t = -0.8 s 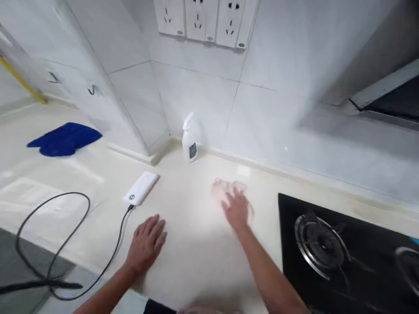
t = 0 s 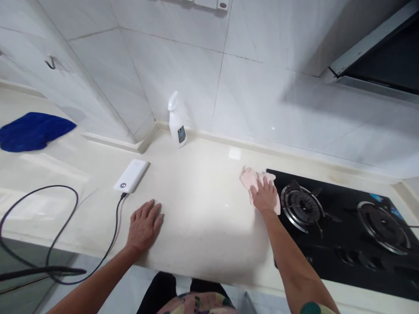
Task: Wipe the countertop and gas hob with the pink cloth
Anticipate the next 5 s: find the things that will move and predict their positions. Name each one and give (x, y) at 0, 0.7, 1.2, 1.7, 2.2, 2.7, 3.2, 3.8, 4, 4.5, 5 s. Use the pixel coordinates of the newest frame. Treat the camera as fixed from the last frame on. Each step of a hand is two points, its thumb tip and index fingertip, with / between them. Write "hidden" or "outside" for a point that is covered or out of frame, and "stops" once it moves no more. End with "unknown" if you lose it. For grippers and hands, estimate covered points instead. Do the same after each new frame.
pink cloth: (259, 185) (161, 297) (270, 272) (175, 248) (157, 258) (213, 248) (186, 233) (150, 235) (152, 236) (224, 235) (204, 229)
left hand: (160, 217)/(159, 206) (154, 218)/(159, 211) (99, 296)/(113, 283) outside/(97, 303) outside/(89, 310) outside/(93, 308) outside/(88, 308) (73, 307)/(94, 294) outside/(94, 300) (83, 310)/(100, 297) outside/(95, 304)
right hand: (254, 187)/(257, 181) (165, 287)/(164, 273) (258, 270)/(274, 259) (155, 268)/(162, 247) (170, 264)/(171, 240) (239, 253)/(243, 240) (169, 226)/(192, 210) (153, 218)/(175, 196) (163, 214)/(175, 201) (256, 240)/(258, 239) (212, 218)/(219, 207)

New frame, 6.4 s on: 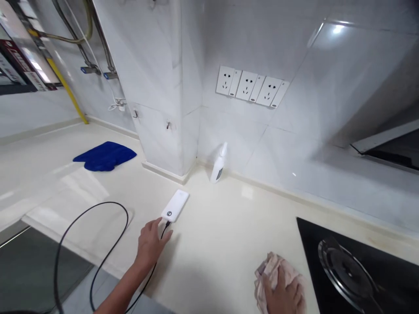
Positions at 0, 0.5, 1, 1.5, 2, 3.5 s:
pink cloth: (278, 281) (246, 195) (209, 202) (201, 199) (174, 202) hidden
white power bank: (175, 206) (178, 201) (174, 206) (128, 252) (103, 286) (135, 210)
black charging cable: (112, 202) (112, 202) (112, 202) (85, 219) outside (58, 258)
left hand: (168, 229)/(162, 220) (181, 208)/(168, 201) (175, 215)/(167, 210) (132, 265)/(122, 255) (101, 309)/(102, 290) (144, 212)/(135, 206)
right hand: (261, 277)/(277, 258) (239, 193)/(245, 188) (198, 203)/(198, 193) (190, 200)/(193, 191) (163, 204)/(172, 192) unknown

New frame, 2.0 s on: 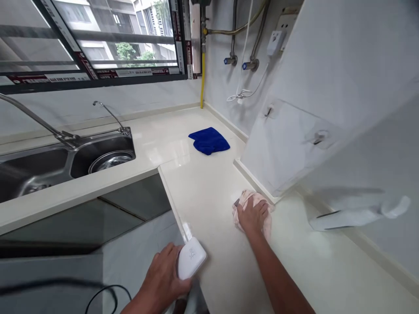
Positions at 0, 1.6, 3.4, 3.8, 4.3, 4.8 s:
pink cloth: (252, 212) hidden outside outside outside outside
white power bank: (189, 261) (229, 208) (280, 234) stops
black charging cable: (108, 287) (174, 216) (241, 272) (241, 272) (181, 228) (245, 204)
left hand: (182, 278)/(184, 258) (233, 214)/(223, 199) (284, 287)/(278, 268) (187, 300)/(188, 309) (188, 246)/(186, 233) (207, 220)/(205, 210)

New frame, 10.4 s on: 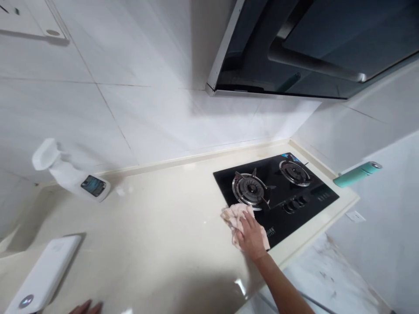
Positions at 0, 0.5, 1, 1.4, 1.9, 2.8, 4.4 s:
pink cloth: (242, 224) (303, 235) (240, 255) (219, 233) (200, 185) (189, 229) outside
right hand: (238, 230)/(236, 219) (303, 233)/(306, 230) (235, 262)/(235, 245) (217, 249)/(217, 234) (190, 191)/(196, 181) (179, 249)/(180, 231) unknown

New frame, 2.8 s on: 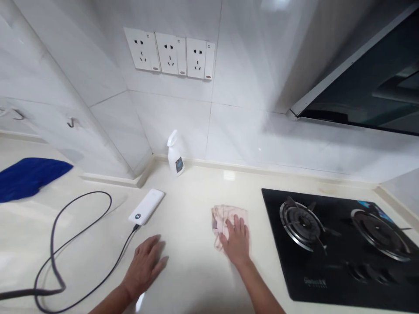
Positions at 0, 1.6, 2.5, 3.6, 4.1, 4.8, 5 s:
pink cloth: (230, 224) (155, 260) (248, 259) (204, 225) (264, 275) (259, 304) (212, 303)
left hand: (163, 256)/(164, 244) (164, 270)/(165, 249) (269, 290)/(267, 261) (220, 234)/(218, 216) (292, 313)/(286, 281) outside outside/(225, 306)

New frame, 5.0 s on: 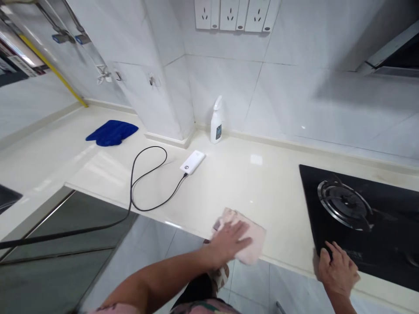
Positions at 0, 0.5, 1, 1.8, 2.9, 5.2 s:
pink cloth: (240, 235) (159, 207) (198, 219) (272, 236) hidden (412, 274)
left hand: (236, 251)/(251, 240) (156, 219)/(165, 205) (201, 239)/(212, 220) (234, 213)/(238, 204) (217, 194)/(220, 186) (219, 194)/(220, 185)
right hand: (325, 249)/(326, 241) (323, 249)/(324, 241) (322, 246)/(324, 240) (242, 246)/(249, 226) unknown

